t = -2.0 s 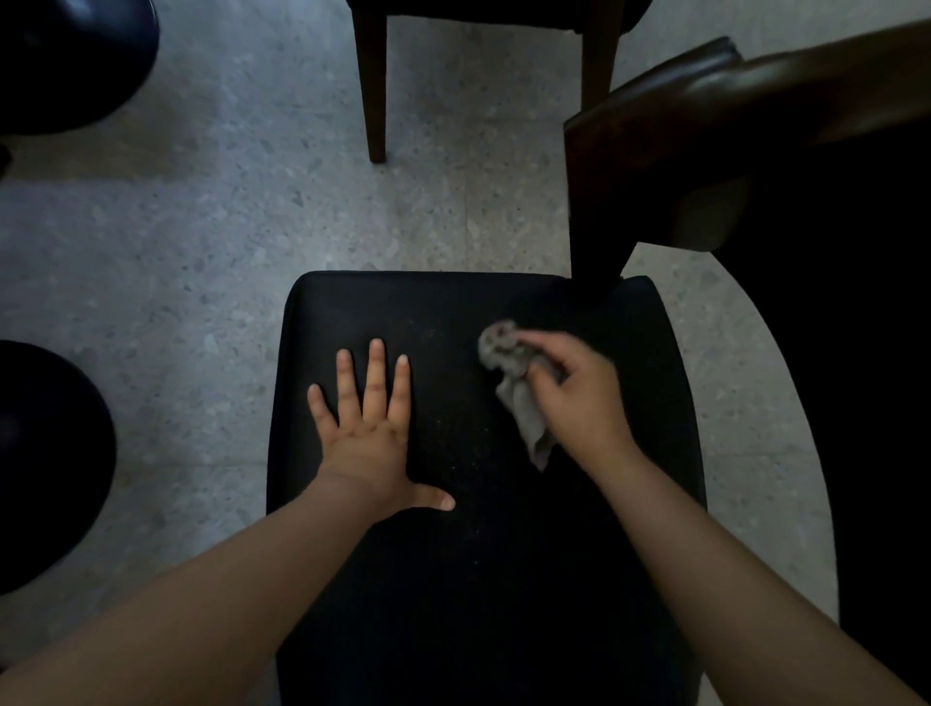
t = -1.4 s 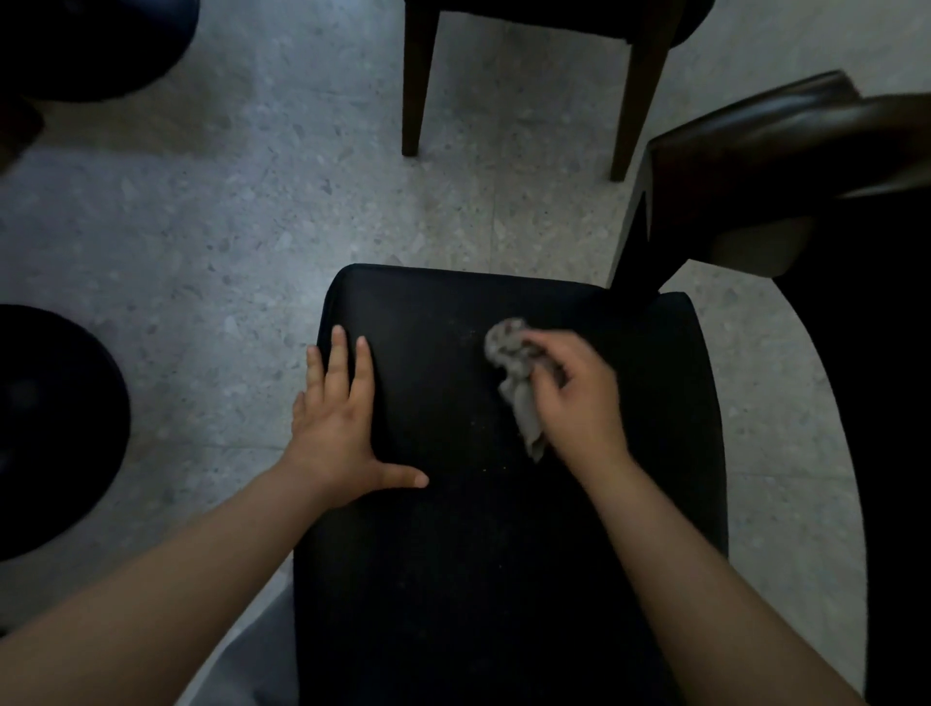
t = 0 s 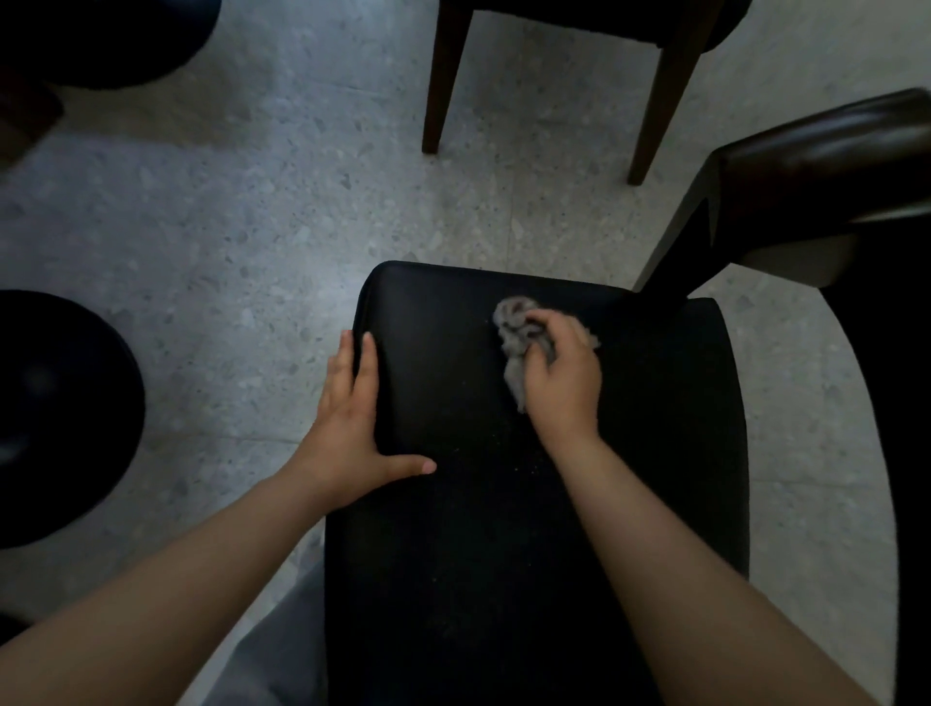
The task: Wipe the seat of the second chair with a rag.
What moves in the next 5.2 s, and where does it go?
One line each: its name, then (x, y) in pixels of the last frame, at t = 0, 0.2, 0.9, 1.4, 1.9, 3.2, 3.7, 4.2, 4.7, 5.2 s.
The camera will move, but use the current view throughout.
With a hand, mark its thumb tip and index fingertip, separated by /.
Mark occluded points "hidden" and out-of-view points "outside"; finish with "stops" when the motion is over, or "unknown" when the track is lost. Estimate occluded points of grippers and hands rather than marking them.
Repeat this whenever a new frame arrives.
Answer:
gray rag: (518, 338) (514, 355) (538, 288) (510, 287) (469, 317) (370, 338) (399, 328) (468, 354) (507, 390) (510, 456)
left hand: (438, 464)/(363, 329) (429, 464)/(333, 354) (430, 459)/(336, 354) (430, 460)/(335, 355) (391, 452)/(345, 358) (307, 461)/(298, 428) (320, 456)/(312, 429) (340, 443)/(337, 413) (379, 466)/(368, 395) (434, 474)/(431, 393)
right hand: (535, 345)/(524, 318) (536, 346)/(517, 316) (543, 274)/(539, 253) (521, 277)/(514, 252) (484, 303)/(468, 278) (390, 344)/(376, 324) (417, 320)/(404, 299) (484, 344)/(470, 320) (532, 380)/(514, 353) (529, 441)/(504, 420)

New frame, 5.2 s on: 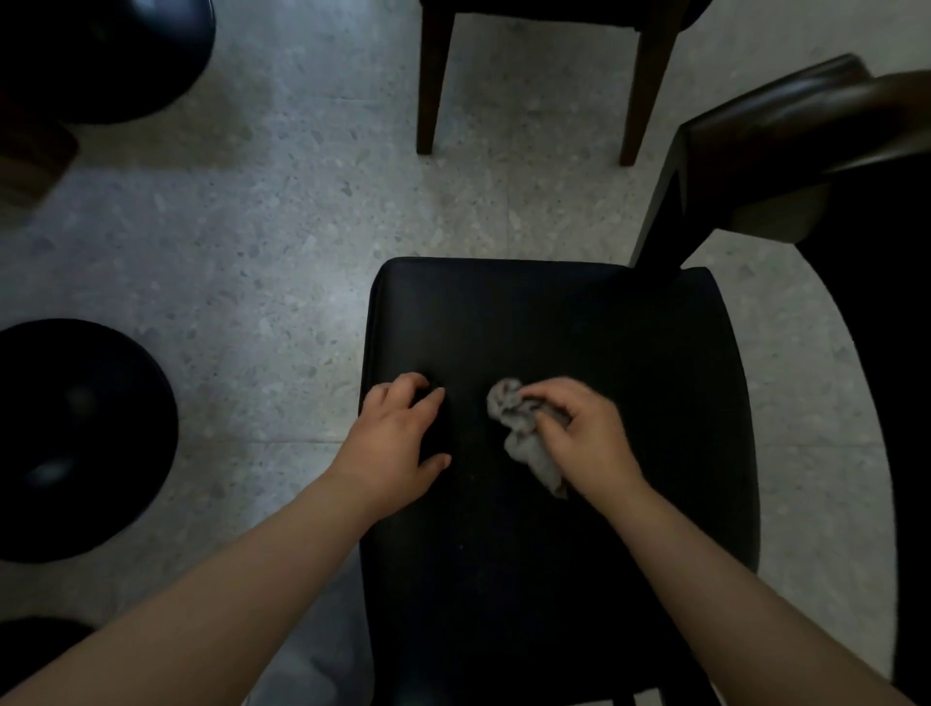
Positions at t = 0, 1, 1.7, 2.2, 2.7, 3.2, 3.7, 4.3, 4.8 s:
gray rag: (522, 428) (577, 399) (587, 462) (619, 410) (671, 368) (698, 414) (661, 430) (690, 438) (718, 447)
left hand: (454, 450)/(445, 376) (511, 464)/(504, 390) (512, 465)/(502, 392) (513, 463)/(503, 392) (569, 453)/(563, 379) (564, 462)/(559, 385) stops
right hand: (539, 413)/(514, 395) (599, 398)/(579, 377) (603, 445)/(581, 431) (634, 408)/(625, 390) (683, 364)/(684, 341) (711, 406)/(706, 388) (664, 416)/(669, 413) (692, 441)/(692, 425) (717, 448)/(712, 428)

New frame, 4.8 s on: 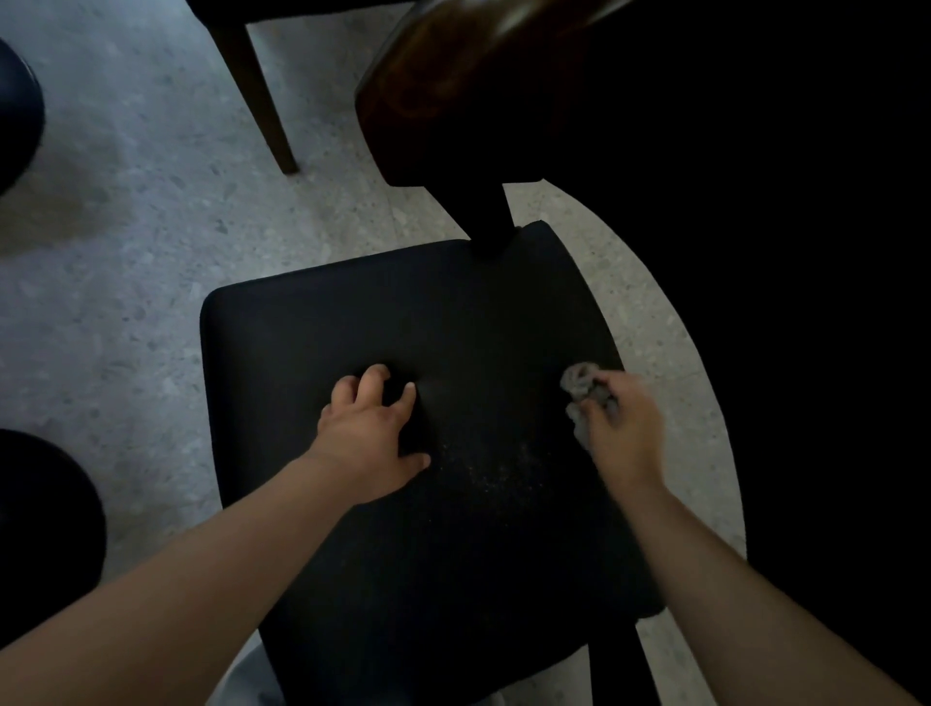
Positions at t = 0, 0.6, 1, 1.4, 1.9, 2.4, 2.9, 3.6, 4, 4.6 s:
gray rag: (583, 396) (553, 330) (595, 388) (565, 464) (575, 450) (605, 449) (561, 436) (495, 488) (505, 422) (463, 446)
left hand: (431, 454)/(412, 378) (430, 452)/(412, 374) (427, 451)/(413, 376) (425, 452)/(412, 377) (424, 454)/(413, 377) (425, 455)/(411, 376) (398, 529)/(379, 409) (379, 557)/(343, 422) stops
right hand: (581, 397)/(576, 378) (573, 328)/(558, 313) (608, 376)/(601, 356) (582, 448)/(570, 429) (592, 448)/(586, 428) (620, 446)/(619, 430) (575, 428)/(568, 404) (504, 473)/(496, 448) (514, 412)/(510, 388) (475, 435)/(470, 412)

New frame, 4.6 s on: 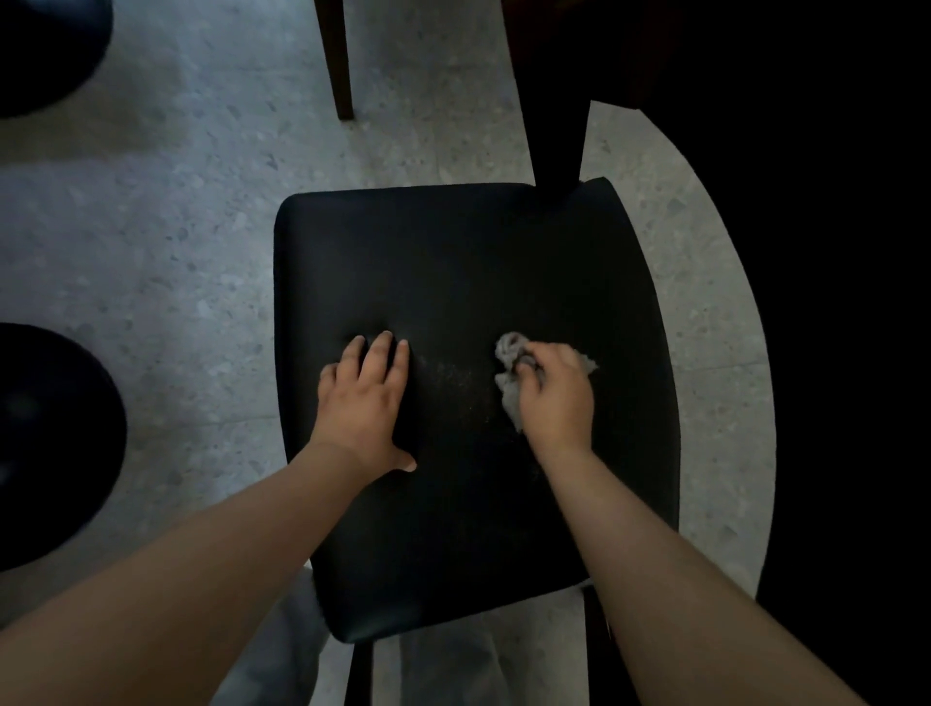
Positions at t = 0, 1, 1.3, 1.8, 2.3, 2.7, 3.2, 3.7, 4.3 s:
gray rag: (511, 371) (491, 348) (423, 438) (409, 394) (405, 350) (403, 343) (363, 346) (301, 380) (267, 326)
left hand: (419, 457)/(403, 331) (364, 485)/(322, 370) (365, 481)/(322, 369) (363, 483)/(322, 370) (329, 478)/(276, 389) (300, 471)/(250, 410) (273, 483)/(234, 432) (248, 493)/(221, 453) (213, 516)/(189, 481)
right hand: (524, 361)/(520, 341) (503, 332)/(498, 311) (433, 425)/(426, 403) (414, 389)/(413, 374) (413, 344)/(412, 328) (411, 330)/(406, 315) (374, 339)/(366, 325) (310, 380)/(303, 365) (276, 324)/(275, 313)

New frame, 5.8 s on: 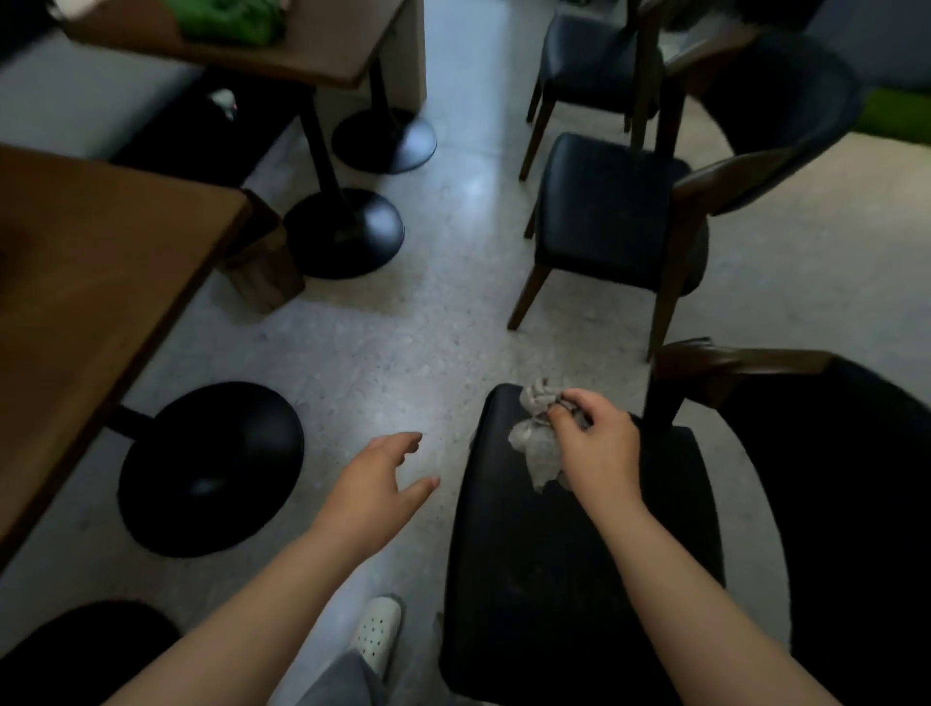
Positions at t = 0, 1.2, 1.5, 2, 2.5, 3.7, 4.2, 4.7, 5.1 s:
gray rag: (538, 431) (311, 430) (337, 405) (546, 292) (659, 278) (736, 458) (686, 387) (633, 524) (620, 595)
left hand: (435, 472)/(420, 426) (87, 422)/(111, 320) (130, 380)/(160, 299) (394, 243)/(407, 196) (559, 201)/(585, 179) (799, 358)/(872, 393) (790, 353)/(844, 407) (707, 471)/(747, 507) (659, 531)/(702, 550)
right hand: (552, 403)/(553, 385) (341, 367)/(314, 341) (362, 355)/(351, 331) (568, 256)/(573, 239) (693, 265)/(703, 244) (783, 494)/(811, 502) (701, 425)/(734, 416) (651, 559)/(669, 566) (635, 619)/(647, 627)

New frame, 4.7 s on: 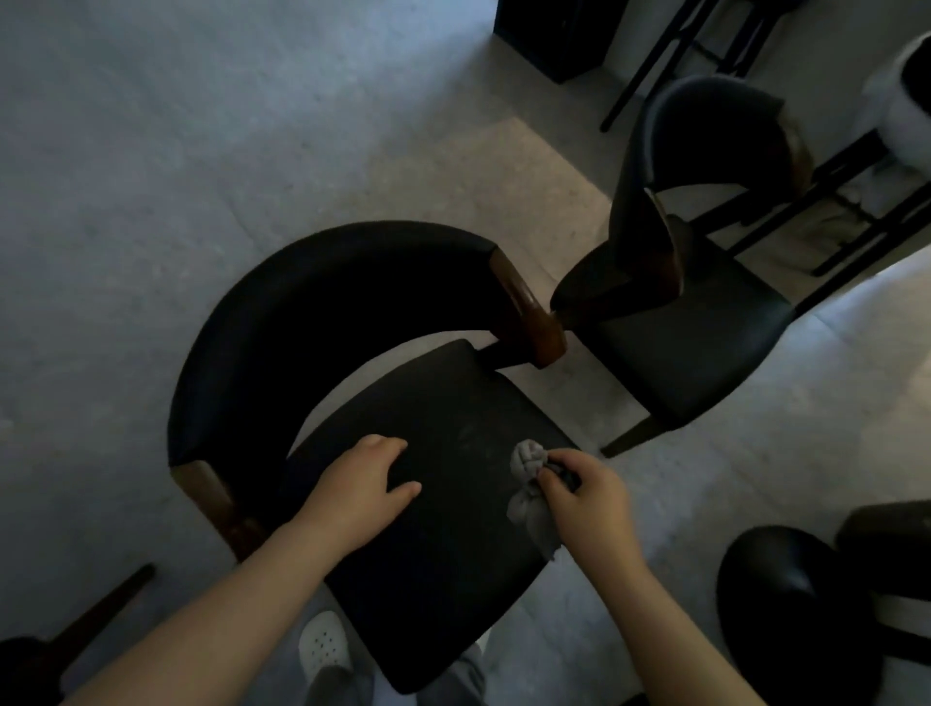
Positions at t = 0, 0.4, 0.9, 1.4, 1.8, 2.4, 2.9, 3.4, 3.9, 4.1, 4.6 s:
gray rag: (529, 493) (505, 444) (478, 393) (456, 362) (461, 411) (457, 412) (434, 383) (421, 381) (445, 379) (452, 407) (495, 396)
left hand: (423, 477)/(407, 429) (425, 451)/(403, 416) (423, 433)/(394, 396) (422, 438)/(395, 396) (422, 437)/(395, 396) (418, 441)/(390, 410) (418, 441)/(392, 410) (418, 442)/(392, 410) (418, 441)/(392, 411) (418, 441)/(392, 410) (427, 431)/(409, 413)
right hand: (538, 465)/(530, 452) (509, 427)/(503, 417) (485, 377)/(482, 366) (455, 346)/(458, 338) (457, 401)/(451, 398) (454, 404)/(447, 400) (431, 377)/(424, 377) (418, 376)/(410, 371) (443, 371)/(436, 366) (448, 401)/(440, 399) (497, 380)/(493, 374)

